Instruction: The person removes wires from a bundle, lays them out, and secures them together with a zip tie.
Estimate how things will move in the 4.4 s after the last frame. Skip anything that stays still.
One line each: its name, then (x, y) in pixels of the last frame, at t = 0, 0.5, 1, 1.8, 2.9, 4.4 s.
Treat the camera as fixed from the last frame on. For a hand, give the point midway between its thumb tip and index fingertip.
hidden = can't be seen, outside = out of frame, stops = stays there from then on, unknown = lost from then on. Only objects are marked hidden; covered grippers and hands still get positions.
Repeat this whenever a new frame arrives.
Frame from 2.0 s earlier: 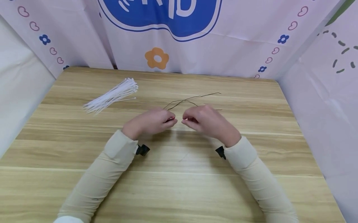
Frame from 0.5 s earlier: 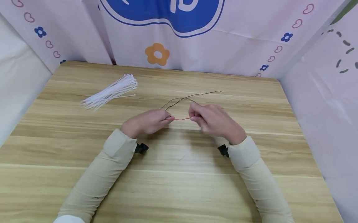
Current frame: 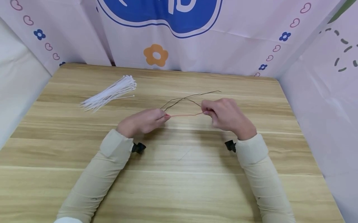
red wire: (186, 115) (187, 114) (187, 114) (186, 115) (186, 113) (186, 107)
bundle of colored wires: (163, 115) (155, 117) (152, 118) (150, 117) (148, 115) (153, 117)
left hand: (159, 120) (156, 123) (154, 123) (150, 122) (146, 121) (151, 121)
right hand: (201, 113) (210, 110) (211, 110) (212, 113) (215, 109) (217, 108)

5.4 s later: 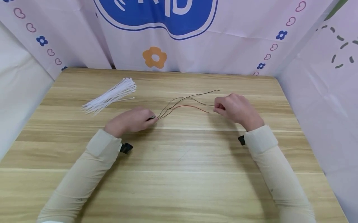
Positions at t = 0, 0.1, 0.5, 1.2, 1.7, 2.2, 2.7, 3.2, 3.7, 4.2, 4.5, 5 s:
bundle of colored wires: (151, 118) (151, 118) (155, 119) (167, 123) (170, 126) (172, 126) (169, 122) (163, 126) (160, 125) (157, 124) (157, 124) (154, 125)
left hand: (147, 122) (149, 122) (152, 123) (165, 126) (169, 131) (169, 131) (166, 128) (160, 131) (159, 131) (159, 126) (159, 127) (152, 130)
right hand: (211, 111) (209, 112) (198, 115) (177, 122) (172, 126) (178, 125) (178, 124) (188, 125) (193, 125) (200, 125) (203, 124) (209, 123)

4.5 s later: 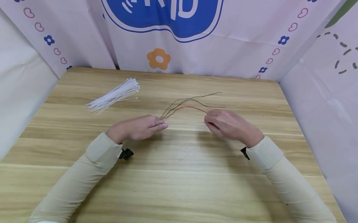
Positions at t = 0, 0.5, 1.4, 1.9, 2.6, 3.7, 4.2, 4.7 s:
thin tan wire: (186, 124) (188, 123) (191, 125) (193, 126) (191, 122) (184, 116) stops
bundle of colored wires: (160, 124) (158, 125) (159, 129) (161, 131) (154, 126) (157, 124) (163, 122) (171, 123)
left hand: (162, 127) (155, 130) (155, 135) (156, 136) (150, 130) (154, 128) (165, 126) (168, 127)
right hand: (205, 125) (211, 124) (217, 123) (218, 123) (226, 122) (214, 114) (210, 112) (187, 121)

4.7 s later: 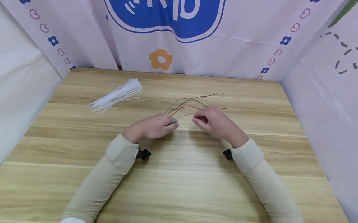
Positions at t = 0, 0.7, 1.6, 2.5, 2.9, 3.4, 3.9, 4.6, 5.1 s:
green wire: hidden (182, 126) (186, 123) (189, 120) (189, 117) (189, 114) (190, 113) (190, 113) (188, 110)
left hand: (169, 127) (181, 131) (174, 127) (166, 130) (158, 124) (155, 122) (154, 123) (149, 121) (141, 118)
right hand: (189, 121) (180, 127) (185, 124) (199, 120) (205, 116) (212, 113) (215, 112) (218, 110) (220, 109)

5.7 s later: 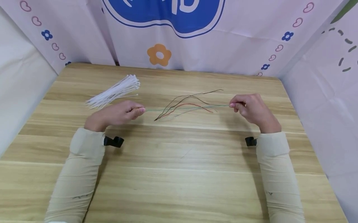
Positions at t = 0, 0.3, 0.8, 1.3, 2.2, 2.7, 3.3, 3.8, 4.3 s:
yellow wire: hidden hidden hidden hidden hidden hidden (152, 113) (163, 115) (177, 121)
bundle of colored wires: hidden hidden hidden hidden hidden hidden (149, 115) (160, 117) (173, 122)
left hand: (136, 115) (137, 116) (138, 112) (141, 114) (142, 118) (142, 118) (147, 118) (158, 120) (170, 126)
right hand: (225, 106) (226, 107) (228, 107) (226, 104) (223, 105) (222, 102) (221, 101) (205, 110) (183, 122)

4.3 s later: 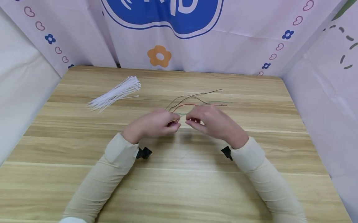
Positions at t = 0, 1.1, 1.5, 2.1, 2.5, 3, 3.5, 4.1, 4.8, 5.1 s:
yellow wire: (176, 121) (185, 124) (184, 127) (183, 124) (185, 125) (187, 125) (188, 125) (189, 121) (191, 116) (192, 116)
bundle of colored wires: (173, 123) hidden hidden hidden (152, 127) (151, 128) (146, 127) (148, 122) (153, 120) (153, 118)
left hand: (170, 126) (172, 128) (162, 130) (152, 127) (151, 129) (153, 132) (148, 132) (150, 126) (152, 123) (153, 122)
right hand: (182, 122) (188, 126) (197, 129) (205, 127) (210, 127) (214, 126) (218, 125) (221, 122) (224, 116) (224, 114)

